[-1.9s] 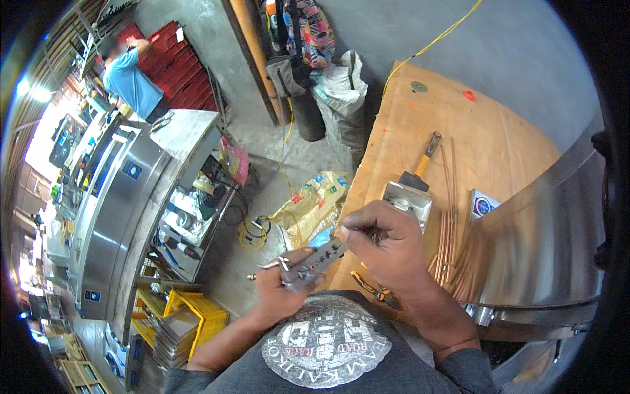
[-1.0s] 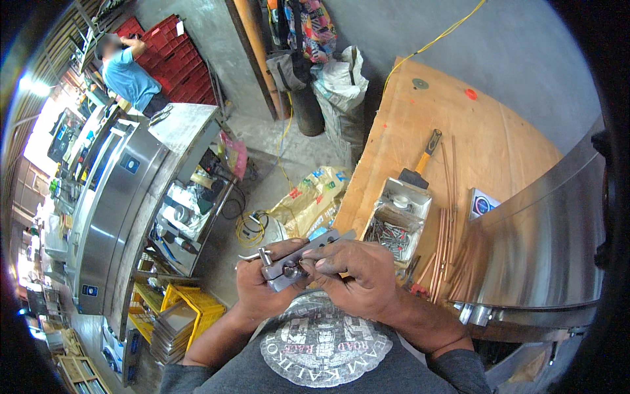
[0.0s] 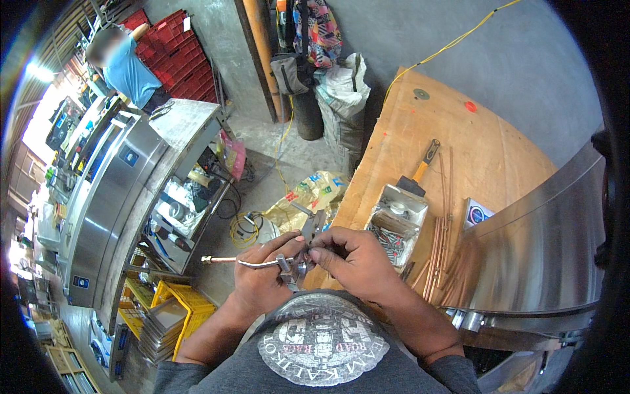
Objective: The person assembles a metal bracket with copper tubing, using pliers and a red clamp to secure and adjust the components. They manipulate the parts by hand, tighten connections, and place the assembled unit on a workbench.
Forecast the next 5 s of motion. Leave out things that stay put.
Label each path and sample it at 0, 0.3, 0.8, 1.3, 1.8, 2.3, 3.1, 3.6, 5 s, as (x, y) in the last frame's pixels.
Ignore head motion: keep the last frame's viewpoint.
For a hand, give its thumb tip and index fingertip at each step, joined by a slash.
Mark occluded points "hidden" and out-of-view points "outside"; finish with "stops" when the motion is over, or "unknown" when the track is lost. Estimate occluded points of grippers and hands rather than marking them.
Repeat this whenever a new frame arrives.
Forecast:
steel flaring bar with holes: (304, 250) (302, 246) (301, 240) (299, 239) (302, 239) (299, 246) (316, 260) (287, 259) (149, 303)
copper tube with brass nuts: (234, 260) (233, 258) (231, 257) (230, 256) (233, 254) (283, 249) (310, 261) hidden hidden
left hand: (305, 270)/(302, 239) (301, 264)/(300, 234) (297, 257)/(296, 227) (299, 255)/(293, 227) (297, 259)/(298, 231) (298, 261)/(278, 232) (318, 285)/(310, 251) (269, 259)/(280, 260) (122, 274)/(137, 277)
right hand: (311, 257)/(312, 252) (312, 269)/(310, 249) (308, 274)/(306, 248) (308, 271)/(307, 244) (305, 264)/(306, 251) (346, 258)/(348, 251) (346, 275)/(352, 235) (316, 267)/(304, 238) (163, 305)/(156, 290)

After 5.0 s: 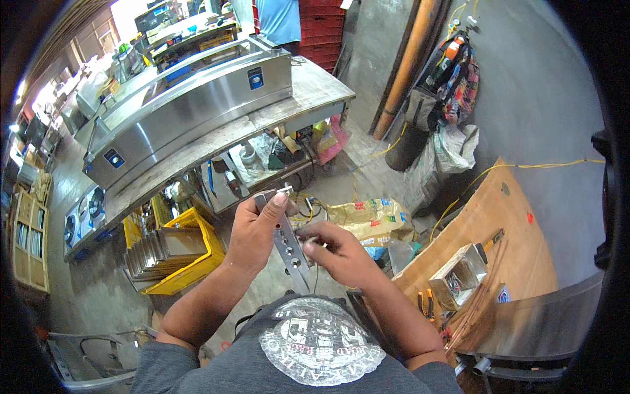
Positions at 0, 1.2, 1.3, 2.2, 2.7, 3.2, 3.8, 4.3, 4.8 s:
steel flaring bar with holes: (286, 243) (273, 250) (270, 250) (284, 250) (307, 251) (351, 261) (393, 253) (391, 277) (424, 275)
red flaring clamp with T-handle: (443, 335) (443, 335) (443, 335) (443, 335) (443, 335) (443, 335) (437, 335) (462, 312) (463, 259)
left hand: (279, 193)/(290, 206) (276, 264)/(279, 247) (275, 264)/(278, 246) (286, 265)/(281, 238) (308, 263)/(309, 243) (346, 273)/(350, 249) (399, 256)/(398, 246) (403, 266)/(400, 258) (435, 279)/(426, 255)
right hand: (305, 253)/(298, 231) (292, 244)/(296, 229) (291, 243)/(295, 228) (306, 231)/(304, 233) (335, 238)/(321, 246) (377, 255)/(361, 258) (429, 341)/(439, 333) (465, 313)/(458, 303) (471, 265)/(459, 250)

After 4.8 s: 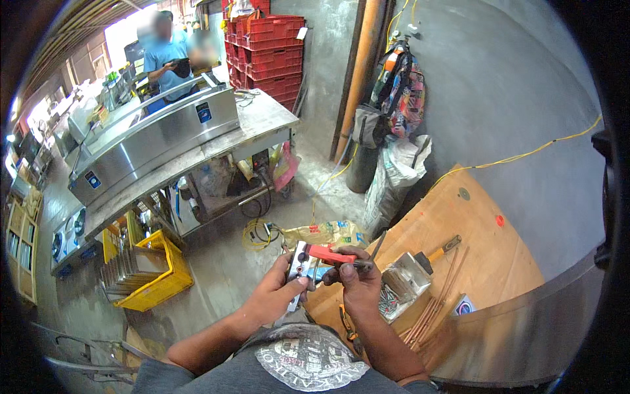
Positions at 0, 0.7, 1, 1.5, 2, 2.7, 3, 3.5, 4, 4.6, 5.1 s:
steel flaring bar with holes: (298, 274) (299, 267) (308, 276) (310, 284) (305, 288) (298, 276) (308, 290) (307, 289) (305, 290) (305, 271) (298, 269)
copper tube with brass nuts: hidden hidden hidden hidden hidden (280, 261) (289, 263) (283, 261) (281, 269) (258, 247) (254, 242)
red flaring clamp with T-handle: (333, 256) (357, 259) (341, 256) (348, 253) (344, 257) (336, 267) (329, 257) (321, 260) (313, 262) (314, 251) (307, 253)
left hand: (306, 278)/(304, 255) (319, 284)/(308, 257) (323, 295)/(315, 262) (321, 308)/(317, 274) (317, 310)/(311, 281) (304, 289)/(305, 259) (317, 293)/(323, 265) (300, 261)/(319, 262) (291, 259)/(317, 267) (296, 244)/(309, 245) (290, 243)/(304, 245)
right hand: (346, 264)/(340, 250) (352, 273)/(359, 252) (326, 277)/(345, 247) (336, 272)/(349, 244) (341, 275)/(346, 248) (343, 274)/(344, 258) (335, 264)/(333, 251) (330, 268)/(331, 257) (318, 273)/(320, 268) (346, 301)/(351, 270) (346, 277)/(357, 231)

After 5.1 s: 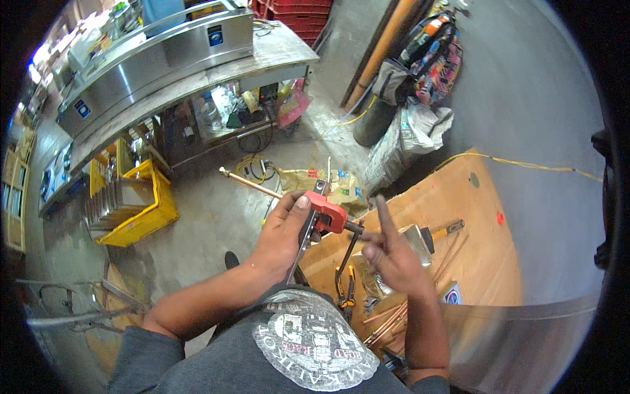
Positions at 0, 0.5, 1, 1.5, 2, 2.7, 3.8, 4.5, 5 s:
steel flaring bar with holes: (308, 228) (306, 233) (314, 235) (312, 231) (308, 225) (309, 227) (304, 233) (283, 214) (248, 198)
copper tube with brass nuts: (258, 187) (267, 194) (272, 192) (268, 187) (261, 184) (258, 182) (259, 187) (225, 174) (198, 174)
red flaring clamp with T-handle: (327, 213) (323, 221) (332, 224) (328, 219) (324, 214) (327, 216) (318, 224) (293, 200) (259, 189)
left hand: (304, 194)/(319, 198) (302, 204)/(316, 209) (312, 206)/(326, 209) (310, 205)/(321, 205) (304, 198)/(317, 199) (308, 199)/(319, 201) (305, 210)/(310, 211) (283, 197)/(281, 189) (260, 197)/(249, 180)
right hand: (363, 247)/(383, 194) (356, 243)/(364, 196) (351, 248)/(355, 225) (349, 240)/(351, 218) (348, 273)/(354, 221) (350, 277)/(365, 218) (347, 234)/(352, 203) (315, 209)/(293, 240) (271, 208)/(265, 226)

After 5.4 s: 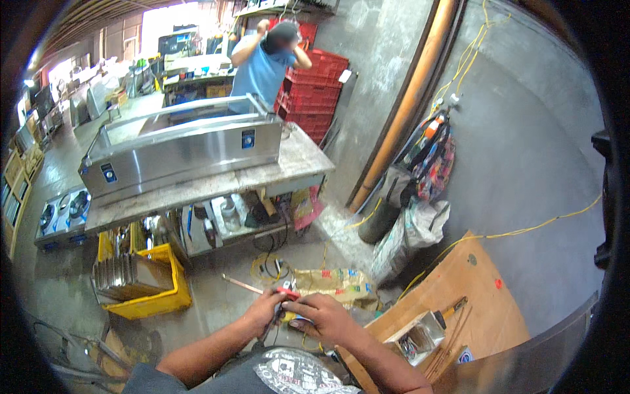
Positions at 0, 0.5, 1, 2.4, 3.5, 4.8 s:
steel flaring bar with holes: (277, 313) (263, 295) (254, 279) (271, 282) (263, 298) (280, 270)
copper tube with brass nuts: (247, 287) (228, 264) (212, 258) (236, 256) (232, 267) (238, 248)
red flaring clamp with T-handle: (288, 295) (273, 280) (264, 274) (279, 266) (275, 281) (294, 266)
left hand: (284, 293)/(288, 295) (270, 274)/(271, 270) (259, 270)/(260, 260) (275, 263)/(274, 256) (273, 276)/(280, 277) (290, 266)/(283, 247)
right hand: (294, 325)/(285, 304) (272, 300)/(281, 273) (272, 298)/(283, 269) (286, 309)/(292, 283) (282, 318)/(273, 303) (313, 267)/(304, 276)

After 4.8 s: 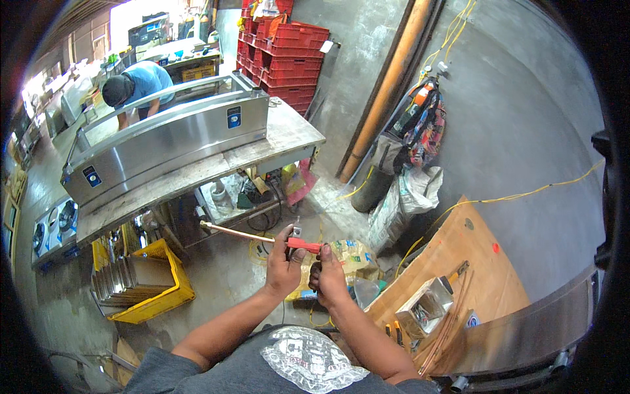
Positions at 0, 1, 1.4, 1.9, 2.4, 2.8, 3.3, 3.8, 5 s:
steel flaring bar with holes: (291, 252) (300, 285) (303, 288) (312, 265) (307, 242) (296, 240) (291, 270) (288, 265) (311, 257)
copper tube with brass nuts: (244, 234) (267, 263) (275, 254) (273, 238) (268, 237) (259, 243) (257, 252) (250, 262) (243, 238)
red flaring clamp with T-handle: (305, 246) (317, 258) (320, 243) (316, 223) (305, 218) (293, 218) (295, 249) (293, 259) (314, 262)
left hand: (303, 247)/(292, 227) (304, 249)/(317, 255) (309, 237)/(324, 243) (317, 227)/(323, 220) (304, 213)/(311, 214) (293, 214)/(295, 216) (298, 246)/(300, 250) (296, 263)/(283, 251) (310, 263)/(312, 242)
right hand: (325, 244)/(316, 255) (312, 304)/(320, 279) (307, 282)/(317, 265) (315, 227)/(326, 229) (307, 205)/(319, 211) (299, 194)/(305, 202) (288, 225)/(300, 237) (307, 240)/(303, 251) (330, 247)/(316, 258)

